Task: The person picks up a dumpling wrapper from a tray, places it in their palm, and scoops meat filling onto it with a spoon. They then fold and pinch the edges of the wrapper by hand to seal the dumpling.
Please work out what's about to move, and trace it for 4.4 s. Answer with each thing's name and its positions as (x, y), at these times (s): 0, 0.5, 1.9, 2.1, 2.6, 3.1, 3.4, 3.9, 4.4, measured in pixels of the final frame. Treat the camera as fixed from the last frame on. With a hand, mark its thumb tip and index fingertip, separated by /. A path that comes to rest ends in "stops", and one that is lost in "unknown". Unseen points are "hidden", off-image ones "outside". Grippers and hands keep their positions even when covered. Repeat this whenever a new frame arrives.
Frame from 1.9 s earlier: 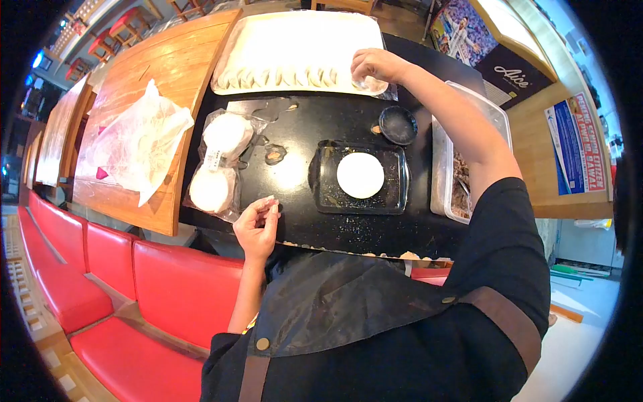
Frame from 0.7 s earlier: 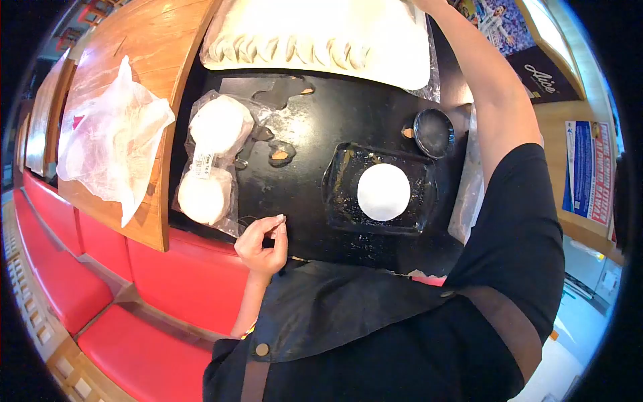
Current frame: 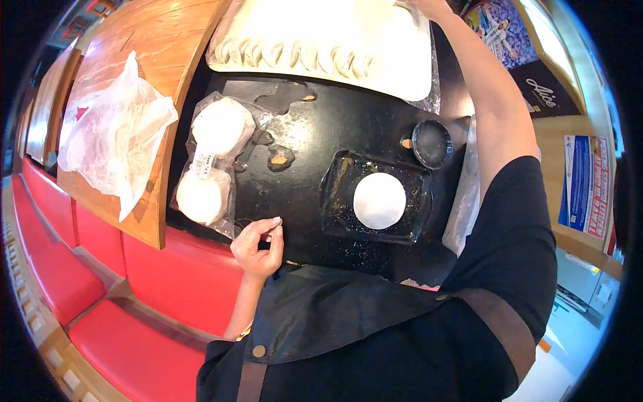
folded white dumpling: (405, 4) (404, 3) (399, 2) (389, 36) (381, 68) (380, 70) (379, 72) (377, 72) (382, 73)
right hand: outside outside outside (396, 26)/(395, 22) (394, 62)/(387, 61) (399, 54)/(385, 54) (394, 63)/(384, 61) (388, 58)/(381, 59) (384, 81)/(390, 78)

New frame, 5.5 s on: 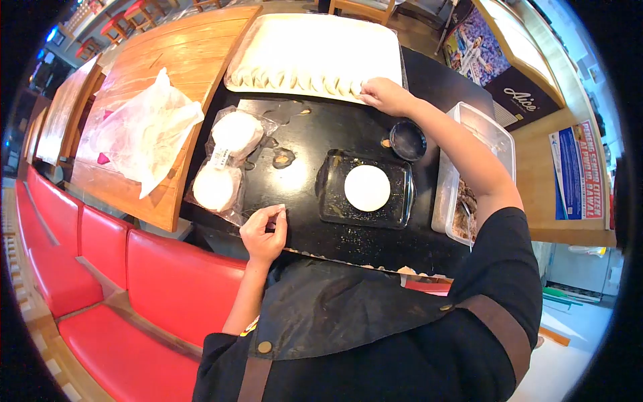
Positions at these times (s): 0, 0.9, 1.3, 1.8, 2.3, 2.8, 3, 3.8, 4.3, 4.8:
right hand: (361, 95)/(366, 95) (370, 95)/(365, 93) (370, 77)/(365, 74) (363, 74)/(365, 74) (363, 69)/(357, 71) (349, 75)/(346, 77) (349, 75)/(349, 76) (361, 80)/(361, 84) (354, 70)/(349, 74) (348, 76)/(342, 79)

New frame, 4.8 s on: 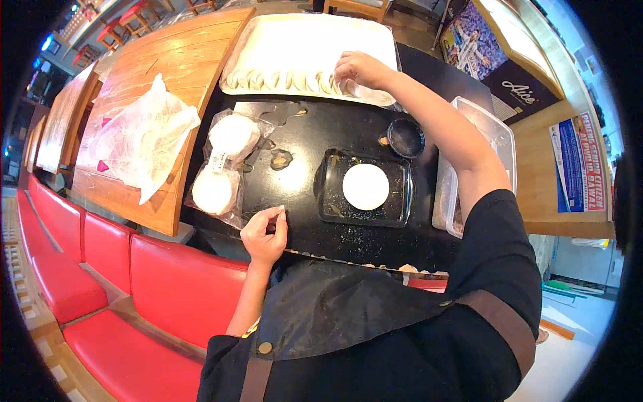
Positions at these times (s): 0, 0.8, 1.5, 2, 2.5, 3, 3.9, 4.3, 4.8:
round white dumpling wrapper: (366, 186) (366, 186) (367, 180) (366, 181) (364, 184) (363, 183) (361, 184) (367, 191) (354, 175)
left hand: (281, 209)/(280, 205) (364, 211)/(367, 201) (356, 207)/(365, 200) (354, 205)/(361, 199) (353, 200)/(358, 196) (349, 193)/(356, 189) (347, 178)/(349, 166) (322, 157)/(346, 151) (336, 151)/(371, 146)
right hand: (343, 75)/(337, 77) (484, 233)/(488, 228) (374, 215)/(378, 206) (373, 210)/(379, 204) (373, 212)/(379, 203) (365, 215)/(372, 203) (363, 167)/(363, 163) (386, 181)/(386, 177) (381, 156)/(385, 144)

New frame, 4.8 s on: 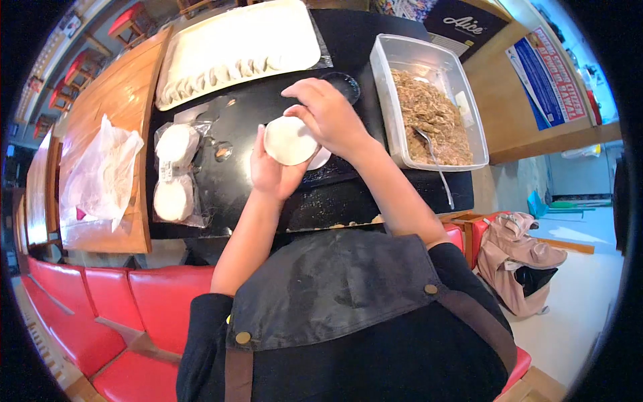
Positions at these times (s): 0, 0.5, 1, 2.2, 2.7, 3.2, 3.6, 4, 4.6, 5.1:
round white dumpling wrapper: (290, 141) (329, 153) (331, 164) (363, 177) (369, 172) (362, 169) (338, 182) (330, 180) (330, 172) (313, 157)
long metal spoon: (435, 162) (444, 142) (438, 152) (451, 148) (440, 132) (439, 148) stops
left hand: (259, 122)/(291, 105) (304, 129)/(336, 115) (309, 142)/(339, 128) (345, 151)/(374, 147) (349, 147)/(377, 143) (354, 165)/(373, 139) (328, 175)/(328, 177) (325, 165)/(314, 147) (339, 166)/(327, 141) (308, 166)/(293, 143)
right hand: (296, 108)/(296, 95) (464, 170)/(459, 156) (465, 177)/(454, 160) (485, 158)/(475, 153) (481, 149)/(466, 136) (475, 159)/(460, 147) (473, 166)/(460, 152) (444, 173)/(448, 154) (344, 180)/(341, 144) (336, 159)/(336, 151)

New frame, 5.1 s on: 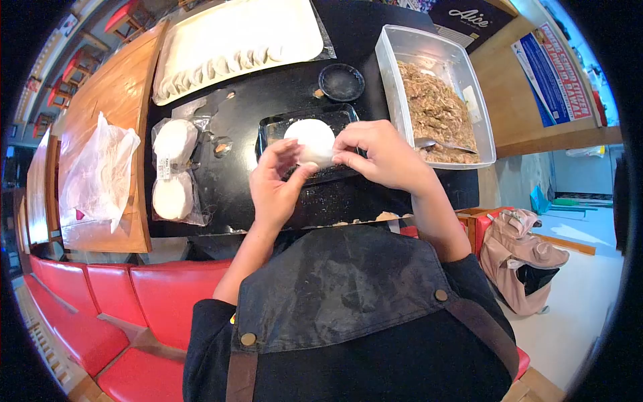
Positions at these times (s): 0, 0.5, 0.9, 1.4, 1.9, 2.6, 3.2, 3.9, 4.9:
round white dumpling wrapper: (316, 154) (314, 168) (331, 169) (333, 175) (334, 177) (346, 176) (377, 185) hidden (388, 182)
long metal spoon: (443, 146) (444, 145) (444, 144) (445, 145) (444, 144) (461, 145) (475, 165) (478, 161) (473, 159)
left hand: (311, 163)/(295, 139) (286, 142)/(329, 125) (308, 142)/(347, 133) (307, 143)/(349, 137) (309, 147)/(349, 137) (318, 152)/(352, 141) (353, 156)/(390, 158) unknown
right hand: (341, 157)/(341, 149) (410, 168)/(415, 151) (468, 169)/(464, 157) (475, 152)/(477, 147) (463, 147)/(465, 144) (475, 148)/(475, 145) (490, 168)/(480, 162) (503, 164)/(507, 166) (506, 159)/(506, 157)

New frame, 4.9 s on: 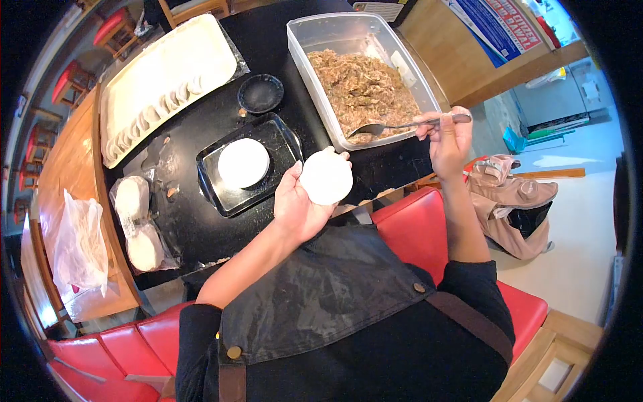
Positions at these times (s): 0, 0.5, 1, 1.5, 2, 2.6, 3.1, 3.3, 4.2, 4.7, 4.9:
round white dumpling wrapper: (327, 178) (321, 175) (280, 165) (278, 187) (240, 168) (224, 167) (220, 170) (220, 170) (224, 182) (245, 199) (243, 204)
long metal spoon: (407, 125) (411, 108) (340, 151) (332, 132) (297, 125) (270, 153) (275, 148) (284, 152) (296, 138) (296, 156) (295, 133)
left hand: (302, 161)/(334, 148) (292, 159)/(328, 146) (237, 158)/(276, 128) (232, 162)/(290, 151) (196, 167)/(231, 133) (178, 175)/(210, 133) (173, 180)/(204, 135) (175, 181)/(204, 138) (169, 191)/(213, 153) (184, 179)/(248, 157) (185, 176)/(253, 159)
right hand: (447, 112)/(446, 110) (444, 93)/(443, 91) (405, 160)/(419, 156) (371, 91)/(375, 79) (357, 98)/(366, 91) (313, 132)/(333, 120) (302, 130)/(321, 108) (310, 129)/(332, 109) (331, 116)/(356, 91) (327, 121)/(350, 91) (326, 105)/(350, 78)

